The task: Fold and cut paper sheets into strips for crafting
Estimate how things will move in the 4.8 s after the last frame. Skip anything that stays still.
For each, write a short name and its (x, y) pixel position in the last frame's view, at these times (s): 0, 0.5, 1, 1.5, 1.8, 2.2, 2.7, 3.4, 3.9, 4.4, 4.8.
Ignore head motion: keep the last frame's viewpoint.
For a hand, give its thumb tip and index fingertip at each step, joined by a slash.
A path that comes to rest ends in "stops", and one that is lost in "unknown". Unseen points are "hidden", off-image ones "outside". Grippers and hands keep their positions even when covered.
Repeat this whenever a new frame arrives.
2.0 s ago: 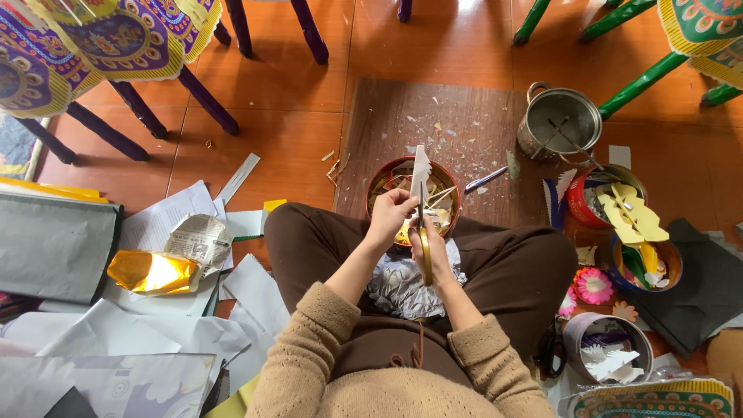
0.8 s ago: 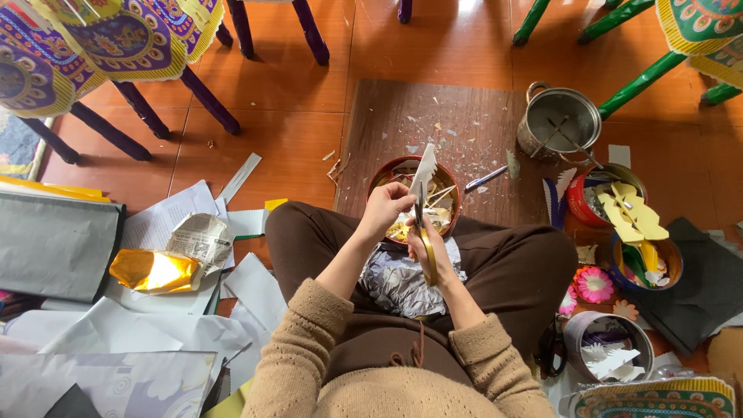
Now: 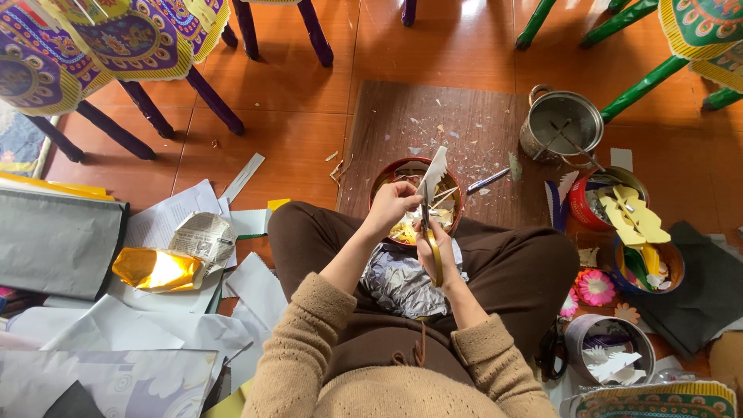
gold-handled scissors: (430, 236) (430, 231) (431, 234) (426, 236) (428, 236) (429, 230) (434, 184) (418, 210) (413, 215) stops
folded white paper cutout with serrated edge: (432, 175) (430, 173) (428, 175) (422, 170) (426, 178) (414, 164) (413, 169) (389, 156) (400, 179) (394, 174) (391, 173)
left hand: (422, 197)/(420, 196) (417, 197)/(414, 195) (426, 201)/(424, 202) (417, 195)/(414, 196) (419, 203)/(416, 201) (411, 190)/(409, 187) (410, 194)/(410, 191) (386, 155)/(378, 153) (397, 177)/(392, 175) stops
right hand: (418, 234)/(414, 229) (416, 233)/(415, 222) (417, 227)/(418, 223) (409, 234)/(408, 224) (412, 232)/(409, 226) (411, 229)/(410, 221) (411, 196)/(422, 171) (394, 213)/(396, 199) (400, 217)/(400, 209) (396, 223)/(395, 209) (397, 223)/(395, 214)

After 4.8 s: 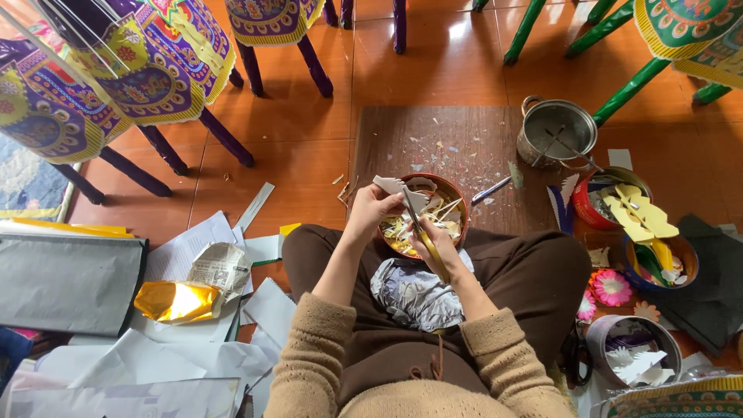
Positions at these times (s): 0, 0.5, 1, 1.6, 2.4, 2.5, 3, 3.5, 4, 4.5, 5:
gold-handled scissors: (421, 232) (424, 230) (435, 228) (434, 230) (433, 231) (433, 231) (429, 224) (500, 205) (496, 198) (499, 207) (499, 207)
folded white paper cutout with serrated edge: (397, 190) (406, 189) (441, 201) (440, 203) (433, 204) (433, 203) (431, 201) (414, 191) (431, 197) (452, 221) (462, 249)
left hand: (405, 193)/(401, 191) (400, 184)/(397, 181) (422, 191)/(419, 189) (423, 194)/(420, 194) (417, 191)/(413, 192) (418, 192)/(413, 192) (418, 191)/(414, 193) (399, 186)/(398, 185) (416, 185)/(416, 184) (436, 208)/(439, 206) (459, 250)/(463, 235)
right hand: (406, 239)/(404, 229) (411, 238)/(409, 230) (419, 230)/(419, 217) (424, 234)/(421, 227) (417, 232)/(413, 225) (417, 233)/(415, 225) (421, 232)/(417, 223) (495, 180)/(486, 206) (490, 206)/(500, 197) (455, 236)/(457, 212) (465, 258)/(457, 245)

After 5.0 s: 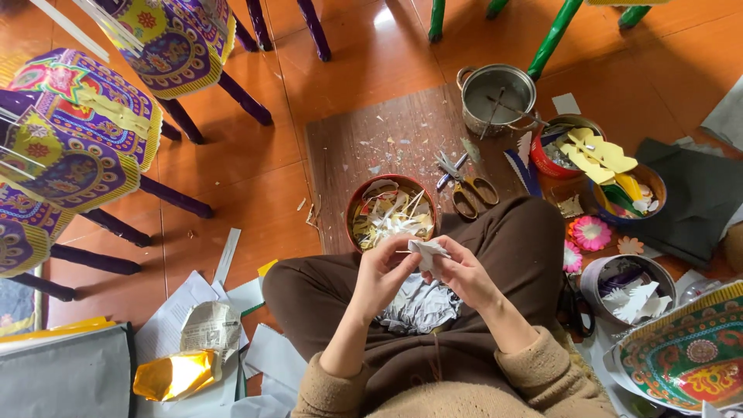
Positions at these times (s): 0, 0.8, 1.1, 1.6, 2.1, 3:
folded white paper cutout with serrated edge: (426, 252) (427, 252) (427, 253) (423, 251) (413, 249) (638, 297)
left hand: (422, 255)/(421, 239) (422, 256)/(419, 244) (424, 256)/(419, 241) (421, 253)/(420, 243) (400, 246)/(403, 242) (350, 224)/(324, 214)
right hand: (433, 258)/(422, 247) (421, 265)/(421, 263) (422, 275)/(418, 251) (426, 269)/(419, 251) (431, 261)/(432, 252) (608, 299)/(623, 296)

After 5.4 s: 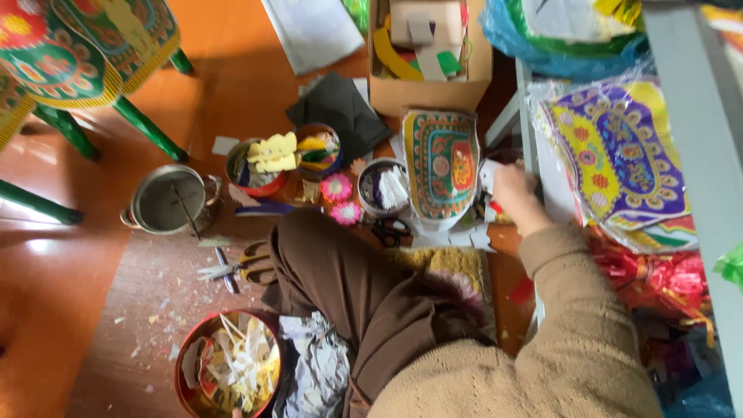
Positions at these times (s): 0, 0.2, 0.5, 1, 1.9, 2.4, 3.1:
red round tin of paper scraps: hidden hidden hidden outside (173, 416) (247, 285) (257, 310)
right hand: (506, 188)/(505, 188) (479, 196)/(485, 184) (425, 190)/(428, 179) (306, 267)/(310, 263) (285, 261)/(291, 258) (278, 294)/(279, 289) (273, 302)/(267, 295)

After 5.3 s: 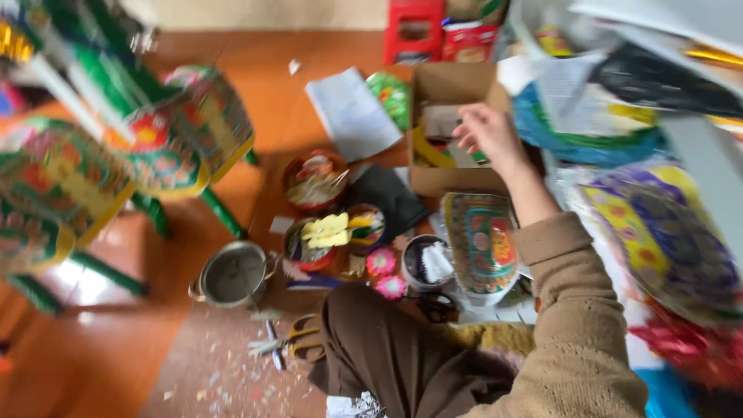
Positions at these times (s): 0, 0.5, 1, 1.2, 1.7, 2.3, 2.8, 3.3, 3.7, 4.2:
folded stack of white paper sheets: (673, 23) outside (623, 18) (246, 297) outside outside outside outside outside outside
right hand: (464, 117)/(459, 113) (641, 27)/(614, 27) (556, 16)/(541, 54) (335, 312)/(312, 293) outside outside outside outside outside (258, 357)/(258, 352)

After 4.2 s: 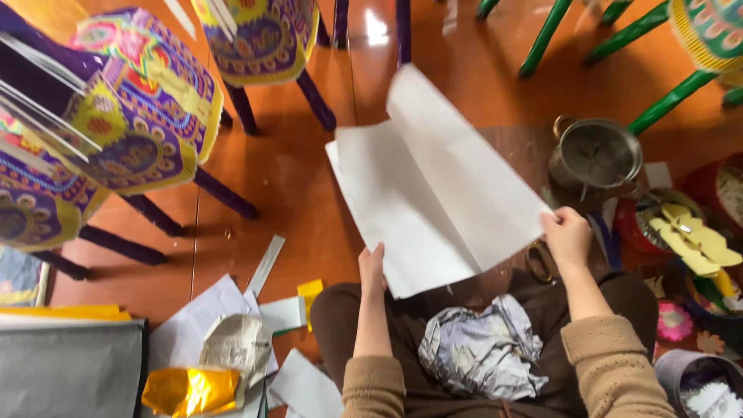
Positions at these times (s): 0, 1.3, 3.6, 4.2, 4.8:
folded stack of white paper sheets: (424, 192) (413, 173) hidden hidden hidden
large white paper sheet: hidden (491, 225) (491, 225) (466, 203) (494, 183)
left hand: (382, 240)/(378, 239) (405, 287)/(363, 254) (434, 283)/(423, 250) (406, 232)/(394, 202) (320, 221)/(309, 211)
right hand: (544, 217)/(549, 215) (422, 154)/(419, 167) unknown

